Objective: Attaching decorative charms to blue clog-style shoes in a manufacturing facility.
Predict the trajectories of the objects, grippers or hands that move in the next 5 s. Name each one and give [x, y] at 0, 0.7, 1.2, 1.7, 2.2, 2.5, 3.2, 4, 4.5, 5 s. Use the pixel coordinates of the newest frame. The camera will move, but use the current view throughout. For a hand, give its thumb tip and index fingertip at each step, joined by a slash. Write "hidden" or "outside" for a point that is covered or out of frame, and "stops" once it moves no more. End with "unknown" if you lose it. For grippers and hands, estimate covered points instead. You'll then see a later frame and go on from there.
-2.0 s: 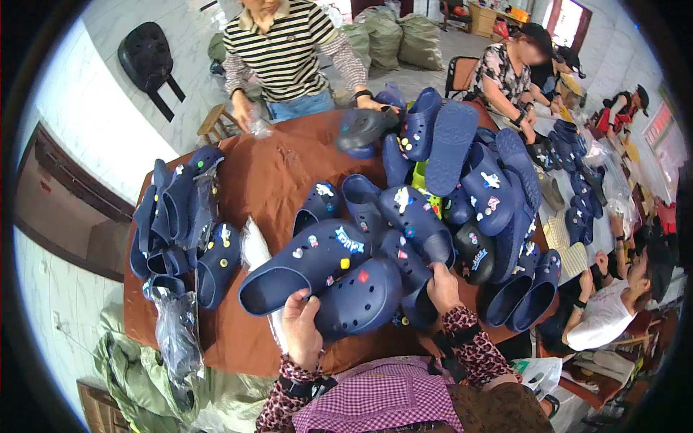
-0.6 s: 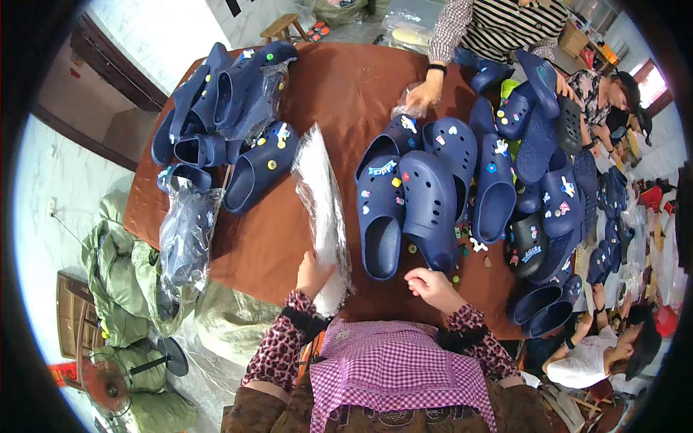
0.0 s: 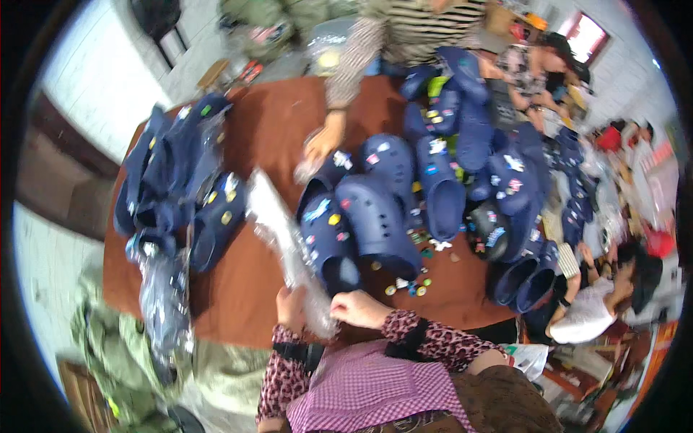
navy clog with red charm: [376, 223] [376, 223] [376, 223] [376, 223] [376, 223] [376, 223] [376, 223] [369, 227] [368, 216] [356, 236]
thin plastic tie: hidden hidden [529, 277] [401, 325] [398, 316] [385, 303] [374, 307] hidden hidden hidden
left hand: [303, 288]/[308, 288] [293, 287]/[291, 284] [297, 284]/[287, 279] [392, 333]/[394, 305] [364, 314]/[380, 309] [354, 307]/[370, 303] [311, 297]/[323, 293] [329, 270]/[334, 270] [338, 276]/[338, 277] [364, 261]/[356, 244]
right hand: [331, 315]/[335, 310] [375, 324]/[380, 322] [576, 304]/[565, 306] [417, 334]/[418, 330] [425, 304]/[419, 322] [411, 278]/[395, 284] [405, 301]/[398, 304] [347, 269]/[357, 260] [382, 242]/[385, 261] [390, 247]/[387, 263]

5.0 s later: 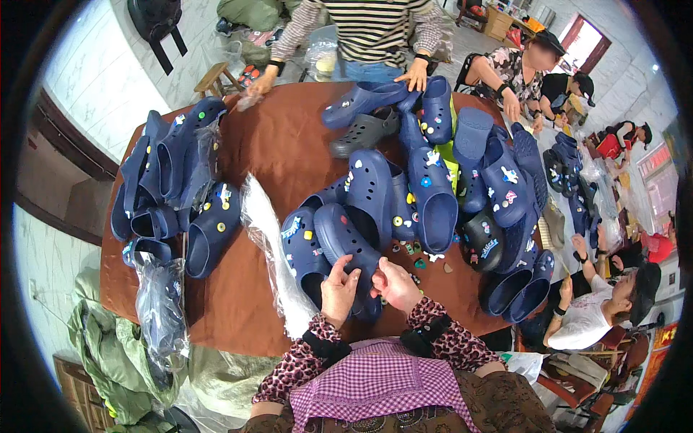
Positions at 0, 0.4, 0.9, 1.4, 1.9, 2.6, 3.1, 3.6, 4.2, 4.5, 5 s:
navy clog with Alice logo and yellow square charm: [304, 253] [304, 253] [304, 253] [304, 253] [304, 253] [309, 255] [308, 256] [317, 256] stops
navy clog with red charm: [349, 249] [352, 247] [351, 246] [351, 246] [350, 246] [350, 258] [362, 283] stops
left hand: [357, 272]/[349, 255] [355, 271]/[348, 255] [350, 266]/[346, 256] [349, 263]/[345, 254] [352, 252]/[350, 248] [323, 275]/[327, 283] [313, 269]/[316, 281] [323, 274]/[319, 290] [320, 269]/[316, 285] stops
right hand: [383, 259]/[380, 274] [381, 288]/[373, 278] [366, 274]/[365, 276] [363, 276]/[364, 272] [366, 274]/[361, 278] [354, 246]/[348, 246] [330, 265]/[322, 255] [337, 270]/[331, 261] [336, 265]/[336, 260] [333, 264]/[329, 256] [335, 266]/[336, 258]

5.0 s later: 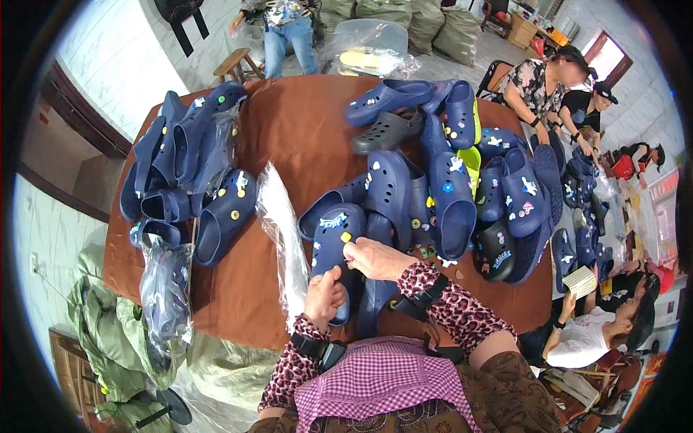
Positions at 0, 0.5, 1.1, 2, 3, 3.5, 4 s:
thin plastic tie: hidden hidden hidden [348, 297] [347, 282] [354, 262] [353, 254]
left hand: [336, 267]/[331, 282] [324, 264]/[320, 280] [297, 263]/[326, 277] [332, 275]/[357, 297] [344, 288]/[346, 285] [340, 278]/[338, 277] [337, 273]/[338, 276]
right hand: [349, 264]/[352, 256] [353, 264]/[359, 259] [349, 275]/[354, 267] [354, 303]/[354, 298] [349, 274]/[351, 272] [365, 261]/[362, 256] [359, 256]/[359, 254]

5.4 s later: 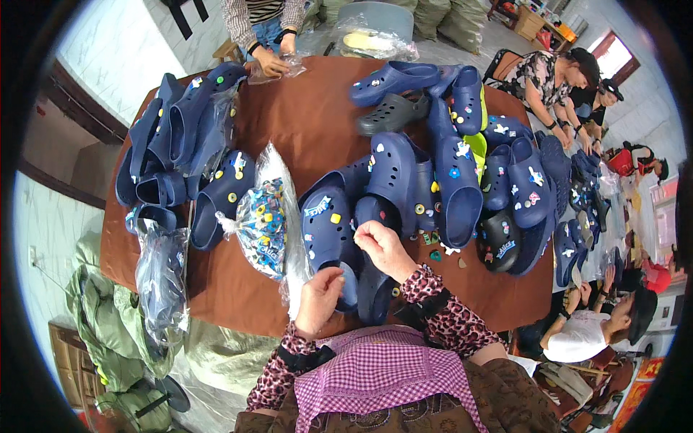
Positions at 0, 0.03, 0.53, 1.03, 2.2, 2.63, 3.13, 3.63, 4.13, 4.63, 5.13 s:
thin plastic tie: [351, 235] [352, 235] [358, 237] [356, 239] hidden [341, 232] [340, 236] [337, 237] [340, 237] [338, 238] hidden
left hand: [342, 280]/[343, 272] [340, 276]/[340, 266] [355, 241]/[356, 238] [347, 235]/[352, 235] [341, 243]/[342, 246] [335, 236]/[336, 245] [331, 244]/[335, 247] [329, 242]/[332, 243] [330, 244]/[333, 245] [331, 249]/[335, 247] [325, 238]/[327, 232]
right hand: [358, 238]/[360, 237] [359, 239]/[360, 239] [365, 238]/[363, 237] [363, 246]/[364, 243] [354, 244]/[357, 244] [345, 241]/[351, 244] [343, 245]/[349, 246] [339, 250]/[346, 250] [341, 249]/[352, 251] [341, 251]/[348, 251] [389, 259]/[391, 259]

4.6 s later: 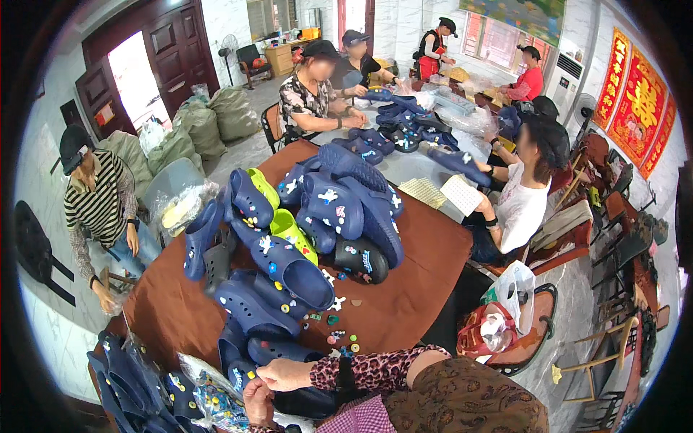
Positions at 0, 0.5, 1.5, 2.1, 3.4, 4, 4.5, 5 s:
navy clog with Alice logo and yellow square charm: [240, 373] [240, 373] [254, 377] [443, 265] [405, 251] stops
navy clog with red charm: [281, 353] [281, 353] [286, 349] [441, 239] [442, 248] stops
navy clog with astronaut and blue flower charms: [292, 271] [292, 271] [292, 271] [292, 271] [212, 320] [259, 221] [256, 245] [256, 245]
navy clog with small white and pink charms: [253, 309] [253, 309] [253, 309] [253, 309] [286, 223] [286, 198] [306, 210] [306, 210]
navy clog with yellow and green heart charms: [232, 338] [232, 338] [232, 338] [232, 338] [232, 338] [232, 338] [270, 301] [248, 344]
bunch of small colorful charms: [336, 324] [336, 324] [336, 324] [336, 324] [336, 324] [336, 324] [332, 312] [285, 329]
left hand: [264, 385]/[265, 382] [254, 382]/[252, 378] [275, 399]/[255, 379] [275, 348]/[273, 349] [225, 306]/[212, 295] [261, 226]/[250, 218] [261, 302]/[255, 305] [231, 354]/[230, 351]
right hand: [266, 382]/[269, 378] [296, 358]/[299, 356] [304, 397]/[296, 373] [455, 255]/[454, 249] [307, 225]/[307, 217] [327, 240]/[325, 229] [320, 280]/[323, 261] [285, 327]/[277, 314]

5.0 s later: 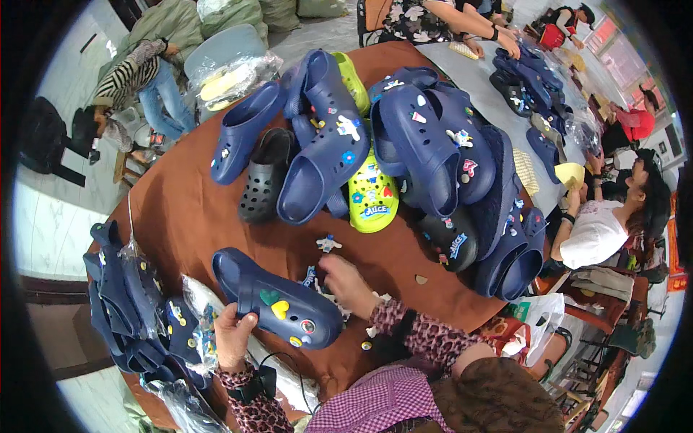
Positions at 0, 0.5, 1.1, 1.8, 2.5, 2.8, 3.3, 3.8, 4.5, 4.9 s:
navy clog with yellow and green heart charms: [277, 299] [287, 340] [289, 336] [288, 346] [291, 351] [289, 353] [306, 364] [302, 360] [336, 377] [370, 272]
black clog with Alice logo: [450, 238] [450, 238] [450, 238] [450, 238] [450, 238] [450, 232] [467, 188] [455, 228] stops
lime green clog with Alice logo: [372, 194] [375, 180] stops
bunch of small colorful charms: [327, 286] [318, 306] stops
left hand: [254, 315]/[253, 309] [275, 357]/[269, 352] [273, 360]/[265, 354] [267, 361]/[262, 356] [269, 368]/[261, 365] [267, 369]/[259, 366] [287, 382]/[277, 376] [277, 377]/[270, 372] [385, 310]/[369, 307] [376, 309]/[360, 293]
right hand: [328, 282]/[323, 263] [353, 228]/[355, 207] [357, 233]/[357, 210] [354, 232]/[357, 216] [410, 275]/[411, 260] [434, 278]/[436, 260] [443, 218]/[442, 206] [376, 294]/[371, 286] [447, 303]/[427, 270] [423, 261]/[425, 229]

